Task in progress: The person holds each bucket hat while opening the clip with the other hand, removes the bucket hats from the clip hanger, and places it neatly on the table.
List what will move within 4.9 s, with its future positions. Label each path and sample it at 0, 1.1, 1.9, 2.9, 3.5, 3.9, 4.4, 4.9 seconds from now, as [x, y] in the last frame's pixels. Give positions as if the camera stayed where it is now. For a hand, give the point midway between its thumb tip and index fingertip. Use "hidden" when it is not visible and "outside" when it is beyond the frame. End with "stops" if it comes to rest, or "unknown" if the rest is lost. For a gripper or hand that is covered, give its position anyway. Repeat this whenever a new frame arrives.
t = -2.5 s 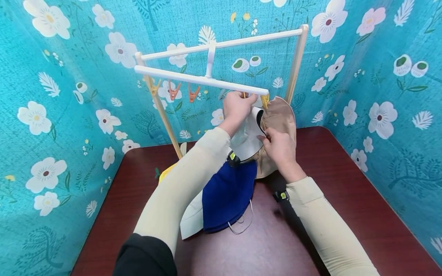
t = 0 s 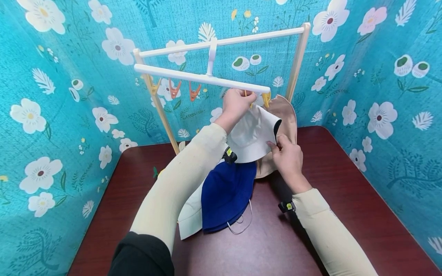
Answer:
off-white bucket hat: [254, 135] [268, 133] [279, 132] [275, 139] [272, 143] [268, 149] [262, 160] [254, 173]
left hand: [260, 97] [258, 99] [257, 97] [241, 97] [227, 115] [214, 132] [200, 149] [195, 154]
right hand: [278, 146] [296, 148] [306, 147] [304, 152] [303, 151] [300, 155] [294, 163] [286, 173]

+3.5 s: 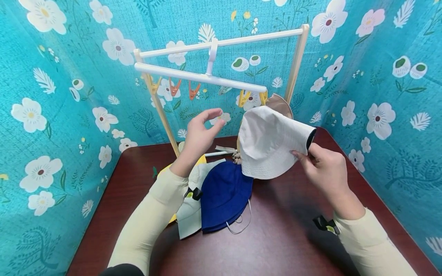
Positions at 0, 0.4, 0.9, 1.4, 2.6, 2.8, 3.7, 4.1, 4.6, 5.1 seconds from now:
off-white bucket hat: [271, 143] [267, 149] [261, 160] [253, 173] [260, 176] [261, 175] [267, 178] [269, 180] stops
left hand: [227, 115] [213, 132] [200, 149] [194, 154] [189, 154] [189, 154] stops
right hand: [301, 151] [299, 155] [292, 163] [285, 173] [289, 176] [290, 175] [297, 181] [300, 187] [299, 197] [304, 193]

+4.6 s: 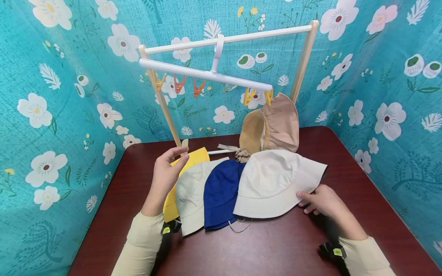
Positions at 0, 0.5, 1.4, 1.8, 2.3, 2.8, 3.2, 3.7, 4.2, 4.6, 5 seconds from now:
left hand: [191, 152] [190, 151] [191, 152] [193, 153] [206, 155] [227, 152] [247, 135] [263, 122] [269, 106] [271, 101] [271, 99]
right hand: [303, 198] [309, 193] [331, 176] [336, 164] [331, 154] [321, 148] [316, 145] [318, 141] [316, 136] stops

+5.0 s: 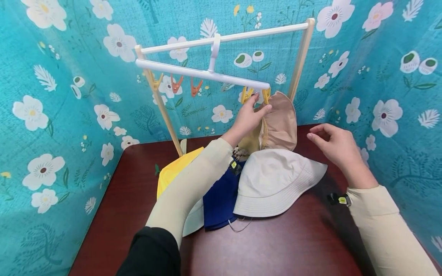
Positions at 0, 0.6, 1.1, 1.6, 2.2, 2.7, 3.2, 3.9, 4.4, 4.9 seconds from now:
left hand: [269, 98] [276, 93] [275, 89] [276, 89] [275, 88] [276, 90] stops
right hand: [315, 133] [313, 134] [313, 131] [313, 126] [311, 122] [301, 120] [296, 121] [295, 122] [296, 123] [299, 125]

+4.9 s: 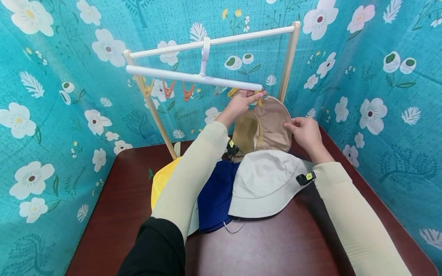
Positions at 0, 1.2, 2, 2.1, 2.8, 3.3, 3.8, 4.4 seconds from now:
tan wide-brim hat with straw crown: [264, 129] [265, 130] [271, 127] [275, 125] [283, 122] [288, 121] [295, 120] [308, 110]
left hand: [268, 92] [266, 87] [266, 85] [266, 85] [266, 87] [267, 90] [260, 95] [248, 105]
right hand: [289, 125] [292, 126] [301, 114] [304, 113] [317, 107] [326, 105] [337, 100] [354, 89]

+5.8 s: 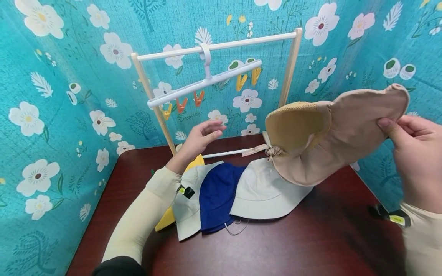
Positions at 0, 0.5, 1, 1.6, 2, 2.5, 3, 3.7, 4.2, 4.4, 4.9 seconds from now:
tan wide-brim hat with straw crown: [330, 135] [332, 153] [330, 165] [327, 161] [324, 158] [319, 159] [317, 158] [314, 158] [311, 159] [310, 160] [305, 167]
left hand: [226, 127] [219, 134] [214, 139] [209, 142] [208, 144] [208, 144] [205, 145] stops
right hand: [386, 117] [390, 135] [382, 146] [377, 141] [370, 140] [360, 140] [355, 141] [349, 141] [344, 146] [344, 149] [336, 161]

